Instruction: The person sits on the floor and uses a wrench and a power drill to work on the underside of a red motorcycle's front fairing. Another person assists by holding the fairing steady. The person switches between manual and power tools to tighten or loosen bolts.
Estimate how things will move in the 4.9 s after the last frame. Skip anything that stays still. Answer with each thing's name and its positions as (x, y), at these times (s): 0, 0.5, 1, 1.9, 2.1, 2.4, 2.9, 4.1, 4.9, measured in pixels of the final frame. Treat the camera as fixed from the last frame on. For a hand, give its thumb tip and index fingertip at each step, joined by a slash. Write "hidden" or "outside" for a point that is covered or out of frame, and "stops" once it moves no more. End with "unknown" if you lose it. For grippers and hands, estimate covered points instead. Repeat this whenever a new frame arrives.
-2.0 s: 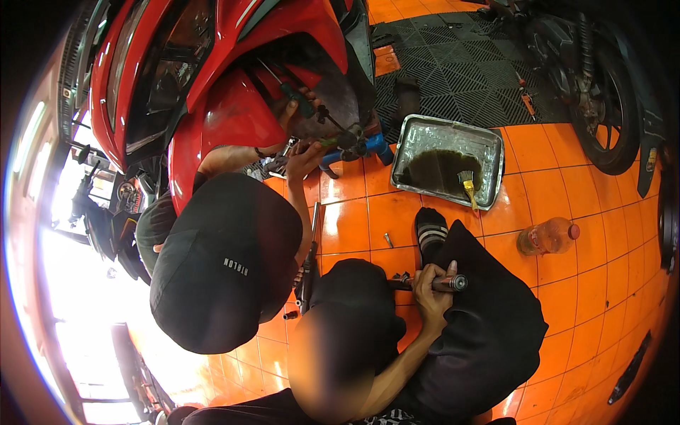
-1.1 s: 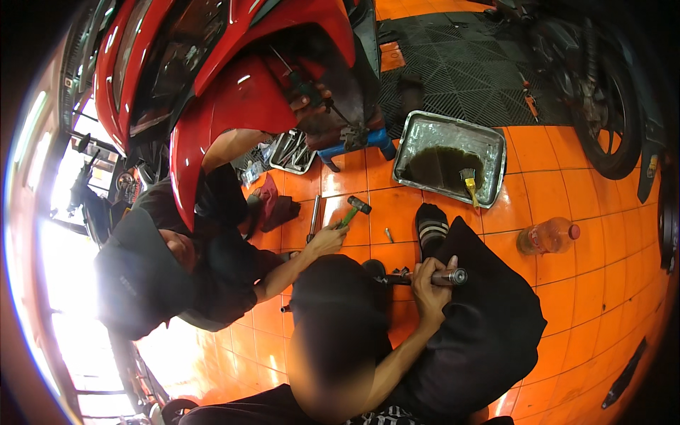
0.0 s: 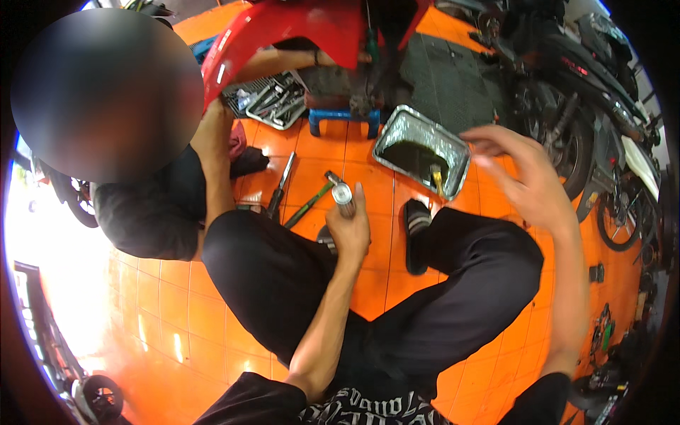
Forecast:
black and chrome fork leg: (345, 212) (368, 151) (347, 133) (342, 110) (346, 110) (355, 89) (338, 79) (334, 63) (329, 69)
left hand: (358, 185)/(358, 214) (393, 98)/(378, 118) (374, 83)/(364, 95) (363, 99)/(354, 102) (369, 101)/(361, 100) (378, 79)/(373, 72) (368, 73)/(362, 69) (362, 68)/(357, 71) (358, 63)/(356, 80)
right hand: (481, 161)/(473, 138) (364, 219)/(351, 193) (337, 195)/(345, 190) (340, 171)/(347, 164) (340, 170)/(348, 166) (345, 153)/(352, 148) (344, 145)/(352, 139) (318, 115)/(331, 117) (317, 132)/(333, 129)

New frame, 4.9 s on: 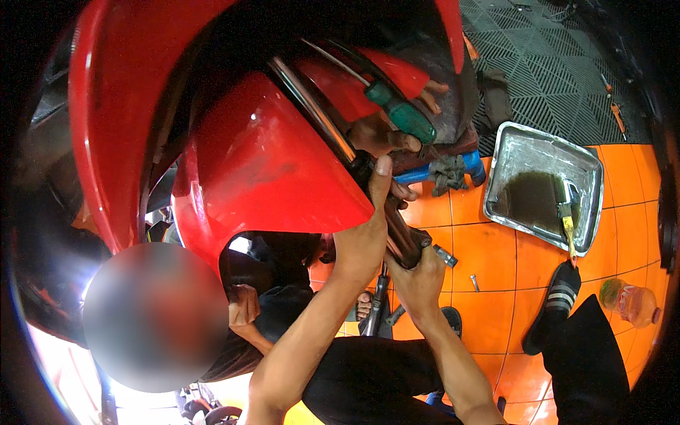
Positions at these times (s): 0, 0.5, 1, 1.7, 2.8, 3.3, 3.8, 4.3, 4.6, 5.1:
black and chrome fork leg: (359, 166) (376, 186) (369, 166) (374, 168) (376, 159) (388, 153) (375, 162) (374, 160) (375, 155) (377, 154)
left hand: (387, 162)/(400, 183) (379, 155)/(380, 152) (390, 156)/(395, 170) (383, 192)/(386, 158) (396, 164)/(392, 154) (405, 171)/(395, 154) (394, 162)/(391, 168) (393, 161)/(388, 161) (393, 161)/(395, 168) (393, 161)/(395, 162)
right hand: (385, 249)/(406, 235) (487, 282)/(496, 267) (490, 235)/(494, 232) outside (286, 9)/outside (289, 2)/outside (271, 2)/outside (270, 8)/outside (274, 9)/outside (270, 14)/outside

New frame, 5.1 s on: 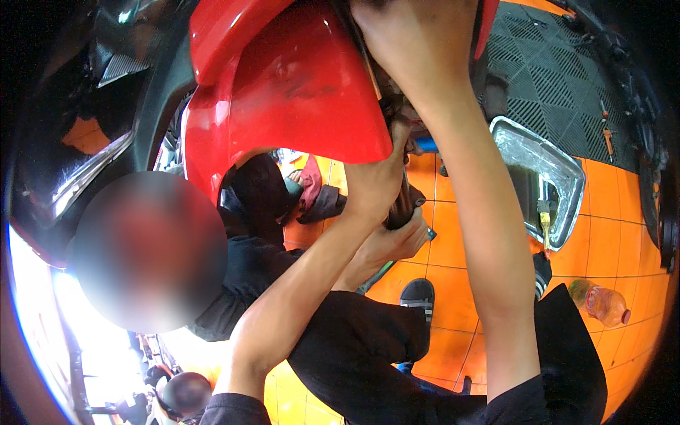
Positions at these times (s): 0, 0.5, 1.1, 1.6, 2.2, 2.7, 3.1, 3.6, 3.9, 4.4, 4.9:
black and chrome fork leg: (389, 109) (390, 107) (391, 109) (391, 106) (409, 116) (414, 154) (425, 157) (429, 148) (429, 159) hidden hidden
left hand: (404, 118)/(403, 121) (405, 117)/(402, 125) (407, 123)/(401, 119) (404, 121)/(399, 122) (421, 134)/(419, 116) (421, 108)/(416, 98) (432, 106)/(421, 98) (429, 103)/(408, 77) (438, 104)/(424, 82) (432, 110)/(411, 77) (454, 94)/(427, 70)

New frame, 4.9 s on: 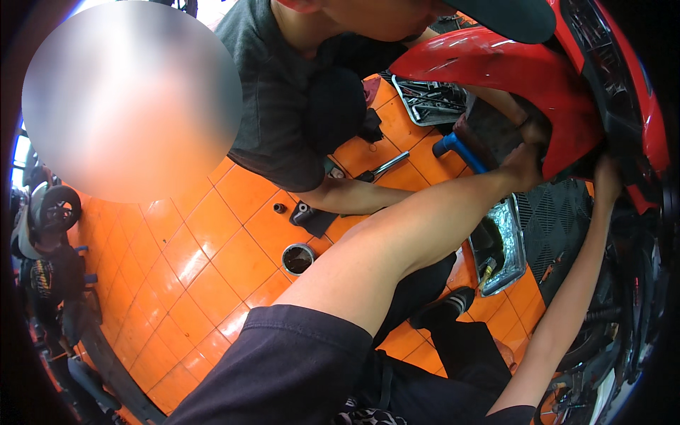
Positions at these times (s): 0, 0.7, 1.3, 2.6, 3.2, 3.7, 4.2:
left hand: (553, 179)/(548, 154) (551, 176)/(542, 154) (555, 179)/(550, 151) (539, 180)/(537, 147) (522, 177)/(518, 152) (527, 173)/(522, 157) (530, 172)/(523, 157)
right hand: (602, 156)/(607, 147) (604, 156)/(608, 146) (595, 154)/(599, 149) (593, 138)/(598, 131) (592, 132)/(594, 127) (588, 127)/(589, 123) (587, 127)/(590, 122)

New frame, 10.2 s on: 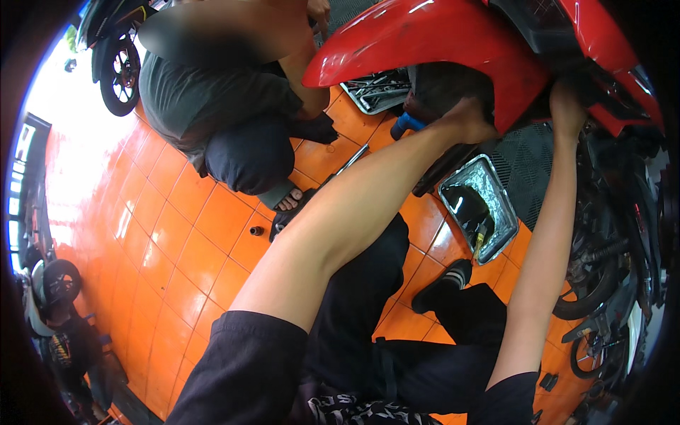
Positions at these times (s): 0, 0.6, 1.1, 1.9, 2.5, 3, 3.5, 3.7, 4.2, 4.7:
black and chrome fork leg: (459, 151) (448, 146) (457, 140) (445, 128) (461, 141) (474, 159) (460, 156) (455, 154) (463, 155) (461, 150)
left hand: (502, 130)/(496, 115) (489, 128)/(481, 114) (488, 129)/(482, 118) (467, 109)/(461, 94) (487, 132)/(481, 123) (510, 147)/(504, 138) (496, 137)/(492, 125) (493, 135)/(489, 124) (502, 144)/(487, 131) (494, 134)/(489, 125)
right hand: (563, 82)/(566, 81) (534, 73)/(548, 63) (532, 52)/(538, 53) (568, 76)/(572, 72) (557, 56)/(557, 58) (570, 100)/(572, 92) (563, 81)/(566, 74) (556, 82)/(558, 74) (559, 83)/(563, 77) (549, 71)/(554, 67)

